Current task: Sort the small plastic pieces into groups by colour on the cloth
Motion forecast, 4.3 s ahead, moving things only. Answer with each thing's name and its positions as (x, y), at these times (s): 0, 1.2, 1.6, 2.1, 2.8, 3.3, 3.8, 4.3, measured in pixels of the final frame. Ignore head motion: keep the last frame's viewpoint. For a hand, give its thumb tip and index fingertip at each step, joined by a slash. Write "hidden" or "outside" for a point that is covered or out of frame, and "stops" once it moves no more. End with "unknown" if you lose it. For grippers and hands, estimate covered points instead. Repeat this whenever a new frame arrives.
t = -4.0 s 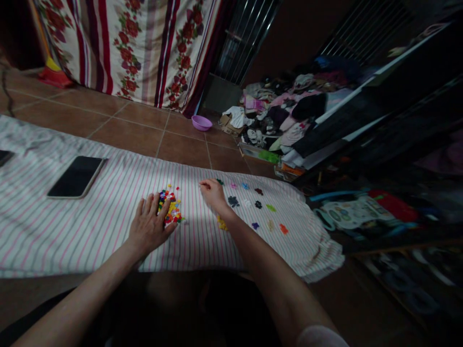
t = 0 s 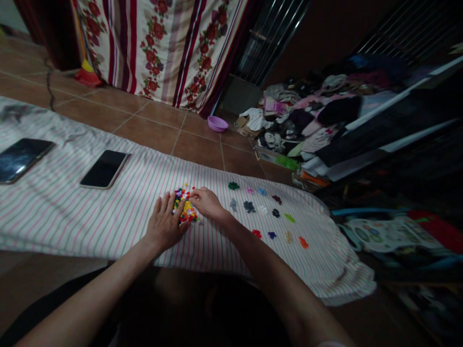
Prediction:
right hand: (191, 199)/(189, 199) (214, 197)/(212, 199) (242, 199)/(239, 197) (283, 204)/(281, 200) (284, 205)/(282, 202) (282, 209)/(276, 205) (267, 196)/(260, 194) (210, 198)/(204, 198)

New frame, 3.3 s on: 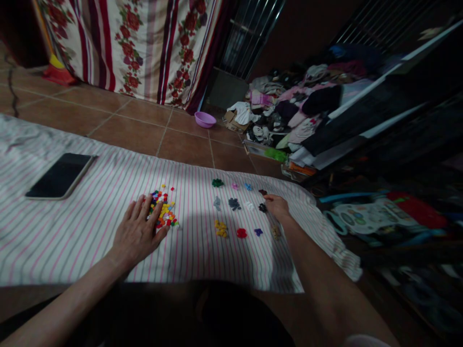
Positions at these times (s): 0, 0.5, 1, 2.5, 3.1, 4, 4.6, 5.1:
right hand: (268, 202)/(262, 199) (251, 191)/(244, 189) (189, 198)/(182, 199) (175, 203)/(172, 200) (196, 200)/(192, 198) (241, 203)/(236, 200) (243, 204)/(236, 200) (240, 200)/(233, 197)

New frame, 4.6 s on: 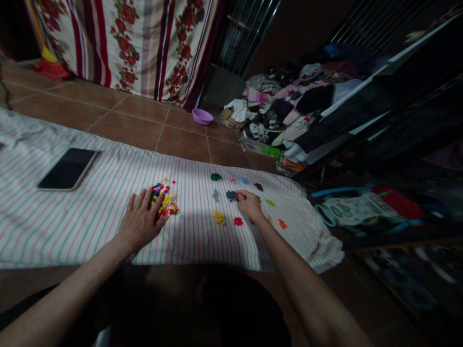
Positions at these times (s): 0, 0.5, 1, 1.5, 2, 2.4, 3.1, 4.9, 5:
right hand: (240, 196)/(234, 193) (237, 192)/(231, 190) (186, 205)/(181, 204) (177, 206)/(170, 204) (173, 205)/(169, 204) (176, 204)/(172, 202) (195, 201)/(187, 198) unknown

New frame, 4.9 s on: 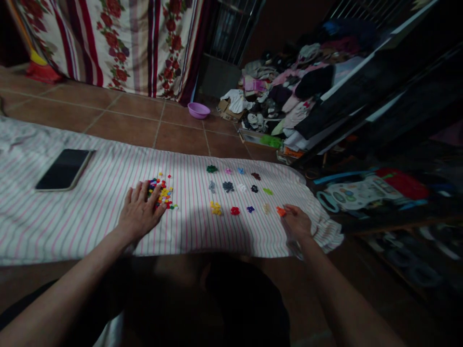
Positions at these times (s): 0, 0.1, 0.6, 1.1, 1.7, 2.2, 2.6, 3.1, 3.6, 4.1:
small yellow plastic piece: hidden hidden hidden hidden hidden (176, 186) (206, 190) (217, 199) (215, 202) hidden
left hand: (164, 205)/(158, 187) (163, 205)/(158, 187) (157, 209)/(153, 191) (155, 212)/(154, 194) (156, 213)/(150, 192) (154, 211)/(145, 190) (155, 206)/(148, 189) stops

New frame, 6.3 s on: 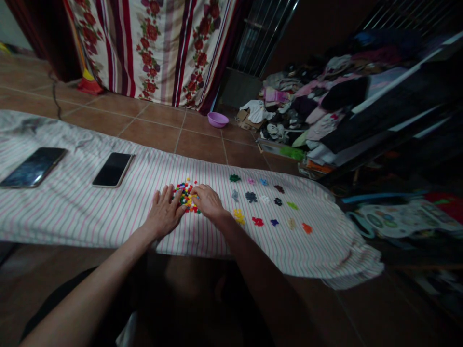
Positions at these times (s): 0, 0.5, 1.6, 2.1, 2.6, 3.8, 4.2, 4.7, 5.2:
small yellow plastic piece: hidden (221, 196) (237, 208) hidden hidden hidden hidden hidden hidden
right hand: (194, 196)/(190, 197) (224, 198)/(219, 198) (244, 211)/(235, 207) (213, 216)/(209, 208) (191, 200)/(185, 193) (197, 186)/(190, 184) (205, 184)/(197, 182) (194, 186)/(189, 182) (198, 186)/(193, 181)

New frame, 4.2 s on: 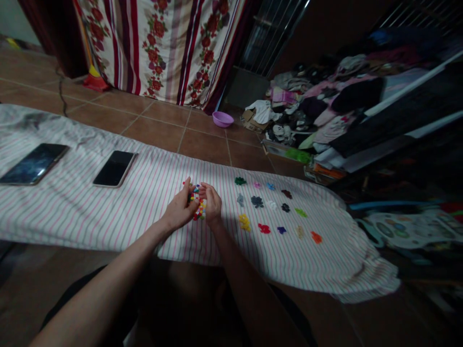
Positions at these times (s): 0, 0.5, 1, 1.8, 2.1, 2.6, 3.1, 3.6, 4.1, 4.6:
pile of mixed-colour plastic pieces: (198, 200) (187, 201) (192, 202) (189, 198) (189, 201) (190, 199) stops
left hand: (196, 200)/(189, 178) (184, 215)/(181, 194) (186, 202)/(187, 186) (183, 210)/(185, 188) (181, 204)/(184, 185) (181, 208)/(184, 189) (176, 204)/(178, 185) (178, 202)/(182, 183) (180, 209)/(182, 190) (181, 207)/(184, 193)
right hand: (210, 188)/(201, 185) (198, 188)/(193, 184) (202, 189)/(197, 184) (193, 210)/(192, 197) (198, 201)/(191, 196) (196, 209)/(192, 202) (198, 206)/(186, 196) (201, 201)/(193, 196) (190, 206)/(183, 201) (189, 202)/(187, 201)

